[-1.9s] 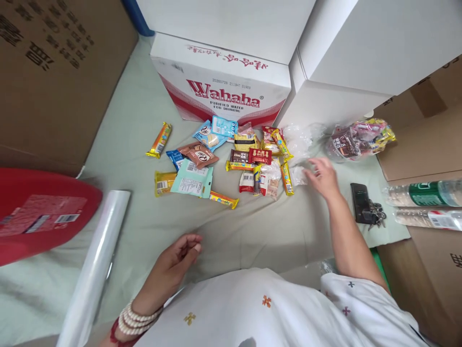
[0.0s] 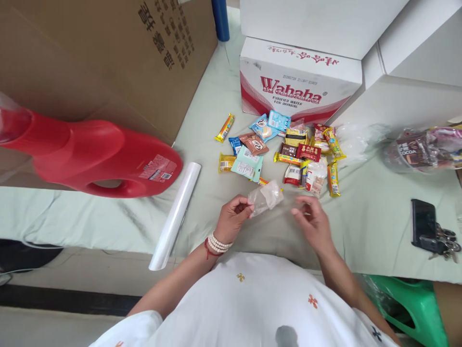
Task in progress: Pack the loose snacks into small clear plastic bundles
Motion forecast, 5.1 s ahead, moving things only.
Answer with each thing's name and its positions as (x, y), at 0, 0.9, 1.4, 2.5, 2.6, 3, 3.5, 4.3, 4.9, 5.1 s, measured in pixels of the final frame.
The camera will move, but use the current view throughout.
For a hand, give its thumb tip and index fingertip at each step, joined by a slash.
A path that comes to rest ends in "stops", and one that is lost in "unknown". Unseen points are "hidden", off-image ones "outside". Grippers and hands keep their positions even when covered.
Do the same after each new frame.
clear plastic film sheet: (266, 198) (266, 215) (265, 233) (271, 218) (267, 219) (260, 218) (269, 212) (262, 224) (259, 218) (260, 218)
left hand: (256, 206)/(251, 206) (247, 233)/(254, 235) (244, 257)/(254, 262) (254, 195)/(250, 199) (253, 193)/(249, 199) (250, 196)/(245, 202) (247, 201)/(245, 203) (256, 205)/(256, 209) (255, 207)/(253, 208) (255, 206)/(256, 200)
right hand: (290, 209)/(293, 202) (280, 203)/(279, 205) (281, 201)/(286, 209) (290, 209)/(292, 200) (281, 206)/(285, 198) (267, 224)/(268, 203) (299, 181)/(301, 179) (263, 213)/(265, 213) (257, 224)/(264, 215) (264, 213)/(266, 217)

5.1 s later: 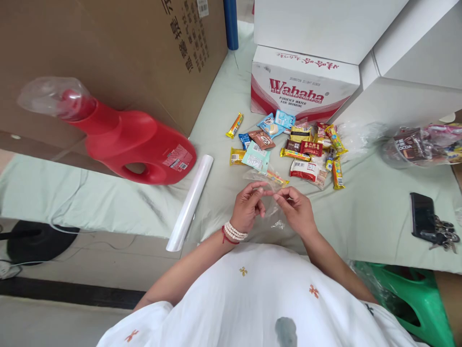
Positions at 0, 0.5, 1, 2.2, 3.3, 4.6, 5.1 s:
clear plastic film sheet: (269, 200) (281, 205) (274, 204) (293, 222) (286, 216) (273, 216) (273, 216)
red and white snack packet: (305, 171) (305, 171) (305, 171) (305, 171) (305, 171) (311, 164) (329, 172)
left hand: (266, 188)/(266, 186) (261, 192)/(255, 193) (233, 194)/(229, 186) (257, 213)/(258, 205) (261, 213)/(259, 207) (249, 219)/(251, 201) (246, 229)/(246, 198)
right hand: (274, 196)/(275, 201) (306, 192)/(307, 195) (310, 203)/(311, 206) (333, 214)/(332, 207) (300, 238)/(290, 235) (308, 171)/(308, 158) (323, 178)/(326, 163)

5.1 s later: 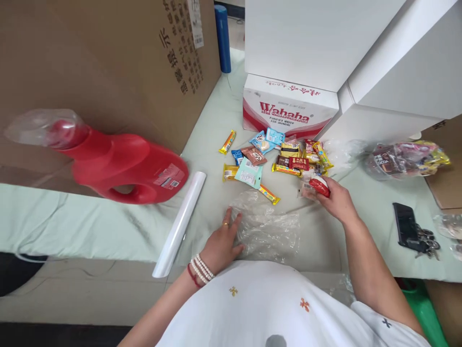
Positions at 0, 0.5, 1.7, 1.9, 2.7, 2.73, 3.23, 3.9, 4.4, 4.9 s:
clear plastic film sheet: (267, 229) (267, 229) (268, 221) (264, 220) (272, 219) (272, 219) (274, 220) (284, 217) (428, 165) (408, 161)
red and white snack packet: (318, 186) (260, 227) (262, 224) (262, 224) (262, 218) (264, 218) (268, 220) (284, 218) (427, 165) (408, 161)
left hand: (240, 247)/(240, 214) (228, 259)/(238, 232) (246, 213)/(235, 186) (245, 211)/(244, 198) (244, 230)/(253, 223) (247, 228)/(257, 218) (263, 218)/(258, 201) (278, 233)/(279, 208) (254, 224)/(248, 218) (253, 223)/(247, 220)
right hand: (314, 191)/(315, 177) (264, 238)/(259, 216) (268, 204)/(265, 204) (270, 208)/(265, 208) (263, 236)/(251, 236) (263, 237)/(251, 236) (287, 218)/(288, 211) (281, 223)/(277, 216) (449, 158)/(435, 160) unknown

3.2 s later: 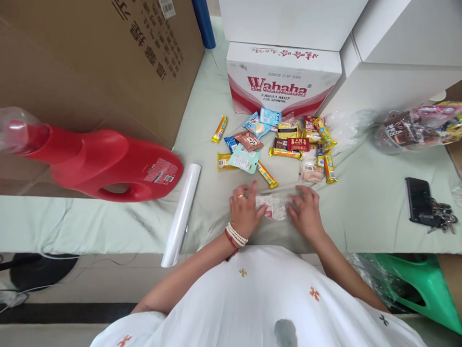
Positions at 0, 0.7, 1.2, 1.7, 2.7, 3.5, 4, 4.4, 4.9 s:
clear plastic film sheet: (274, 206) (284, 203) (454, 131) (431, 129) stops
red and white snack packet: (269, 206) (284, 203) (453, 131) (431, 129) stops
clear plastic film sheet: hidden hidden hidden hidden (290, 197) (282, 189) (280, 194) (279, 200) (284, 200)
left hand: (264, 205)/(258, 188) (278, 219)/(278, 194) (254, 212)/(248, 205) (252, 211)/(247, 207) (284, 196)/(282, 197) (276, 206)/(269, 197) (268, 192)/(267, 196) (250, 184)/(245, 190) (263, 204)/(259, 207)
right hand: (289, 203)/(290, 196) (281, 209)/(277, 202) outside unknown

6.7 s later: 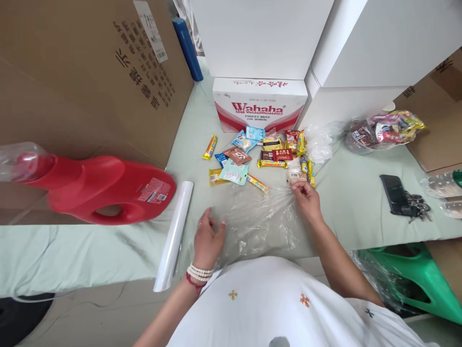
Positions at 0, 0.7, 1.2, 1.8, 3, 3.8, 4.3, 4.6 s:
clear plastic film sheet: (261, 220) (275, 216) (275, 216) (275, 216) (262, 220) (265, 209) stops
yellow snack bar: (272, 164) (267, 164) (250, 177) (308, 166) (267, 208) (267, 208) (259, 205) (262, 202)
yellow snack bar: (258, 184) (258, 184) (252, 183) (311, 170) (266, 214) (266, 214) (258, 211) (264, 208)
yellow snack bar: (311, 173) (311, 173) (311, 173) (316, 165) (261, 226) (261, 226) (255, 219) (264, 218)
left hand: (223, 220)/(216, 209) (256, 229)/(263, 216) (252, 235)/(260, 223) (252, 227)/(257, 212) (234, 246)/(238, 247) (241, 203)/(228, 186) (242, 213)/(241, 218) (261, 211)/(267, 209)
right hand: (293, 187)/(294, 189) (280, 163)/(277, 160) (255, 187)/(258, 180) (306, 176)/(312, 176) (288, 243)/(284, 245) (258, 195)/(253, 195) (266, 220)/(253, 220) (270, 217)/(262, 217)

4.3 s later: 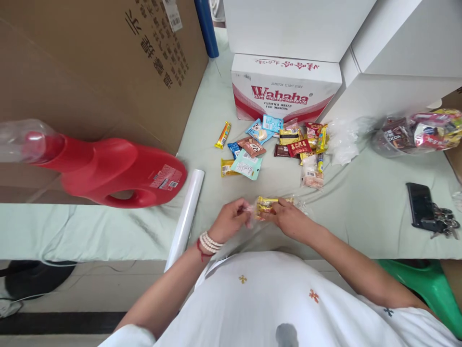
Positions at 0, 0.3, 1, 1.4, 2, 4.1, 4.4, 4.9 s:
clear plastic film sheet: (273, 207) (275, 205) (281, 208) (280, 207) (275, 197) outside stops
yellow snack bar: (268, 207) (274, 205) (278, 208) (275, 208) (271, 195) hidden hidden hidden
yellow snack bar: (264, 215) (273, 214) (277, 216) (275, 216) (275, 197) hidden hidden hidden
left hand: (253, 209)/(251, 213) (272, 208)/(278, 206) (269, 207)/(273, 194) (267, 207)/(269, 194) (273, 205)/(266, 202) (255, 211)/(254, 205) (253, 214)/(255, 215) (260, 214)/(266, 216)
right hand: (276, 218)/(263, 216) (282, 217)/(273, 215) (299, 210)/(292, 210) (304, 205)/(305, 200) (270, 228)/(268, 203) outside (339, 158)/(342, 158) (339, 149)/(338, 155)

